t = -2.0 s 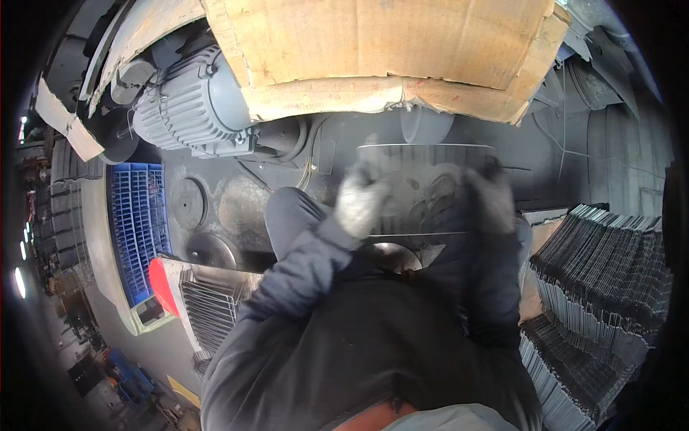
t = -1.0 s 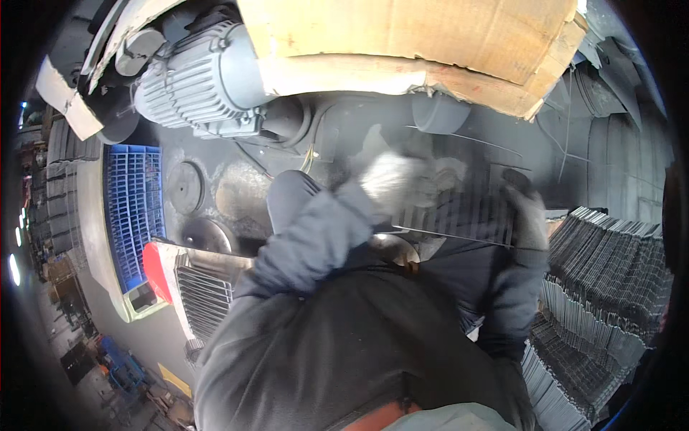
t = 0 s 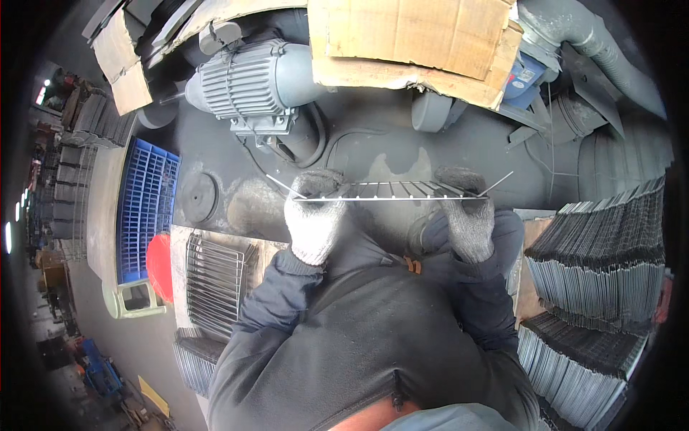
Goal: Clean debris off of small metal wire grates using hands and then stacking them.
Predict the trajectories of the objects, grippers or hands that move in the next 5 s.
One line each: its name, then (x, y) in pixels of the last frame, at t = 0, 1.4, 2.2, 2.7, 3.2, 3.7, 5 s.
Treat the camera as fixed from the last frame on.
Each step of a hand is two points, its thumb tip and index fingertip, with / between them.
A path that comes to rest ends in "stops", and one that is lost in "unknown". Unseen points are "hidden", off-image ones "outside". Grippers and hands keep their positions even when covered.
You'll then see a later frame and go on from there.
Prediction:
metal wire grate: (390, 192) (388, 173) (399, 178) (404, 196) (423, 201) (435, 192) (428, 198)
left hand: (347, 191)/(332, 182) (369, 155)/(362, 157) (363, 178)/(355, 169) (365, 197)/(356, 191) (386, 203)/(376, 203) (412, 194)/(412, 185) (391, 195)/(375, 196)
right hand: (435, 194)/(446, 175) (429, 165)/(429, 165) (430, 177)/(433, 174) (441, 201)/(450, 186) (466, 200)/(468, 185) (445, 208)/(473, 177) (475, 210)/(493, 187)

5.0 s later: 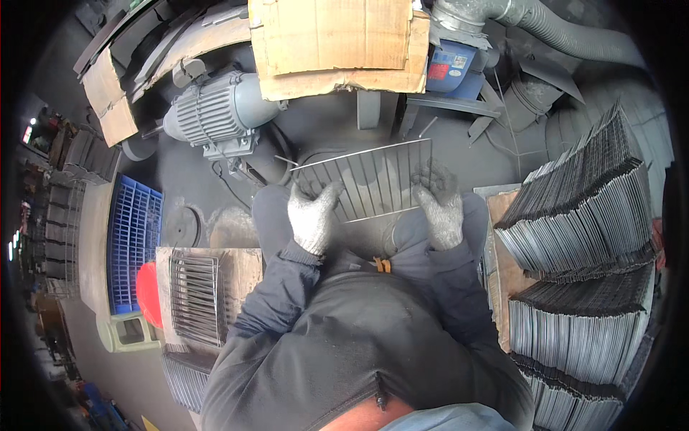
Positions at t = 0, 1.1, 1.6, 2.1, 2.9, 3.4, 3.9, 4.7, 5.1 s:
metal wire grate: (370, 181) (387, 168) (395, 168) (386, 170) (371, 173) (288, 173) (339, 179) hidden (638, 156)
left hand: (336, 183)/(322, 187) (362, 158)/(355, 163) (363, 160)/(357, 165) (359, 161)/(354, 166) (340, 160)/(344, 162) (254, 170)/(253, 169) (297, 189)/(292, 182) (273, 208)/(260, 183) unknown
right hand: (420, 186)/(435, 162) (418, 156)/(418, 151) (421, 154)/(421, 154) (416, 157)/(417, 157) (413, 171)/(420, 158) (329, 160)/(329, 147) (383, 178)/(381, 165) unknown

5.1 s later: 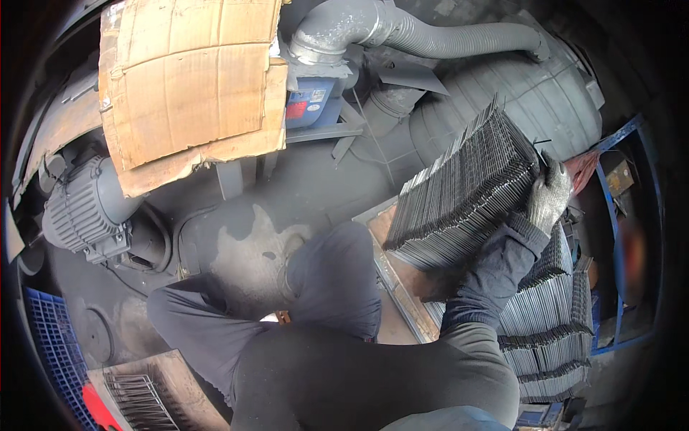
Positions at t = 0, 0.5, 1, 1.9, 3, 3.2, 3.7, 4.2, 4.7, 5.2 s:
metal wire grate: hidden hidden hidden (246, 262) (228, 247) (276, 224) (250, 236) (218, 251) (210, 254) (223, 275)
right hand: (544, 164)/(545, 146) (540, 171)/(549, 160) (389, 232)/(399, 217) (277, 229)/(276, 227) (260, 215)/(261, 207) (289, 197)/(287, 188) (278, 206)/(276, 196) (264, 236)/(260, 226) (246, 245)/(243, 236) (264, 252)/(274, 220)

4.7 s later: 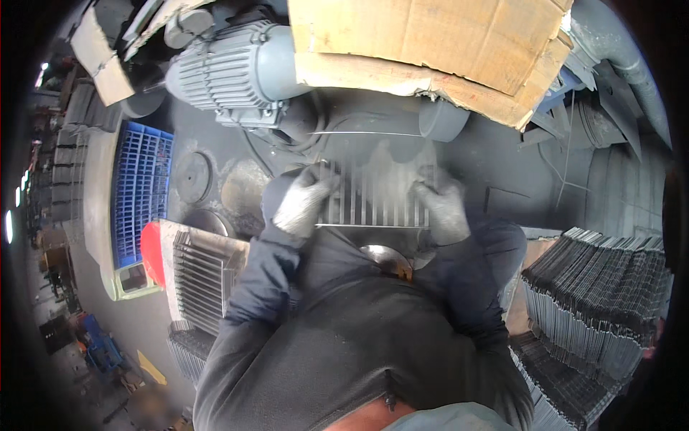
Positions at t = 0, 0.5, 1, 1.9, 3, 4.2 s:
metal wire grate: (377, 180) (385, 220) (432, 186) (464, 190) (407, 183) (552, 233)
left hand: (339, 185)/(338, 178) (327, 218)/(318, 211) (383, 196)/(379, 176) (425, 171)/(418, 171) (378, 162)/(374, 164) (463, 204)/(470, 178)
right hand: (420, 193)/(421, 179) (453, 238)/(491, 220) (450, 235)/(458, 217) (497, 184)/(496, 179) (456, 175)/(457, 169) (610, 274)/(621, 250)

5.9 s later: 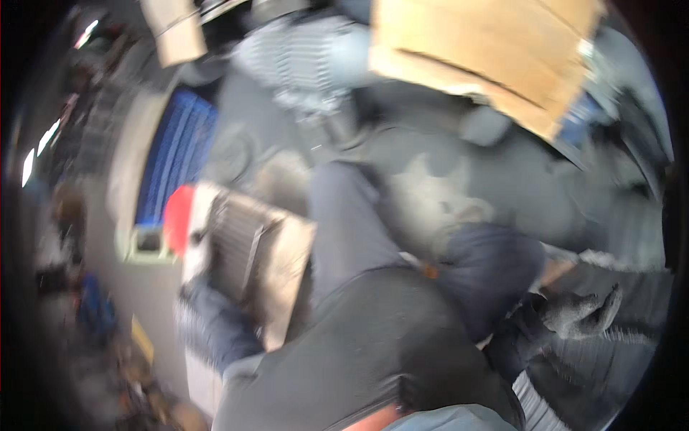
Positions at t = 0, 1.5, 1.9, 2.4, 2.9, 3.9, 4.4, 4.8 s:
metal wire grate: hidden (478, 188) (463, 182) (465, 182) (468, 187) (384, 165) (472, 166) (452, 183)
left hand: (203, 235)/(201, 232) (461, 159)/(453, 157) (441, 157)/(437, 153) (443, 156)/(439, 153) (446, 164)/(442, 162) (345, 142)/(343, 142) (416, 185)/(367, 137) (421, 177)/(415, 175)
right hand: (604, 298)/(617, 293) (511, 189)/(510, 185) (498, 181)/(497, 179) (495, 186)/(495, 185) (501, 191)/(501, 185) (432, 159)/(433, 145) (482, 196)/(489, 187) (500, 206)/(516, 196)

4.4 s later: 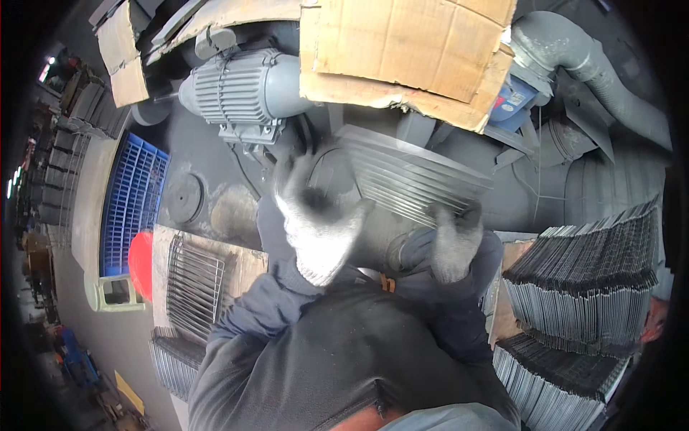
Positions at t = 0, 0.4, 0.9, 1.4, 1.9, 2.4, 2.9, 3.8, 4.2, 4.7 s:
metal wire grate: (415, 176) (399, 195) (406, 194) (402, 194) (410, 194) (465, 211) (453, 230) (655, 266) (656, 262) hidden
left hand: (360, 202)/(307, 165) (368, 194)/(362, 193) (382, 177)/(373, 183) (377, 178)/(373, 182) (376, 179)/(380, 176) (438, 183)/(440, 187) (418, 215)/(415, 205) (178, 229)/(174, 222) (172, 252)/(166, 247) (158, 264)/(150, 260)
right hand: (428, 203)/(434, 193) (451, 209)/(466, 196) (440, 183)/(440, 180) (440, 190)/(440, 186) (454, 185)/(449, 175) (512, 216)/(512, 203) (501, 249)/(503, 240) unknown

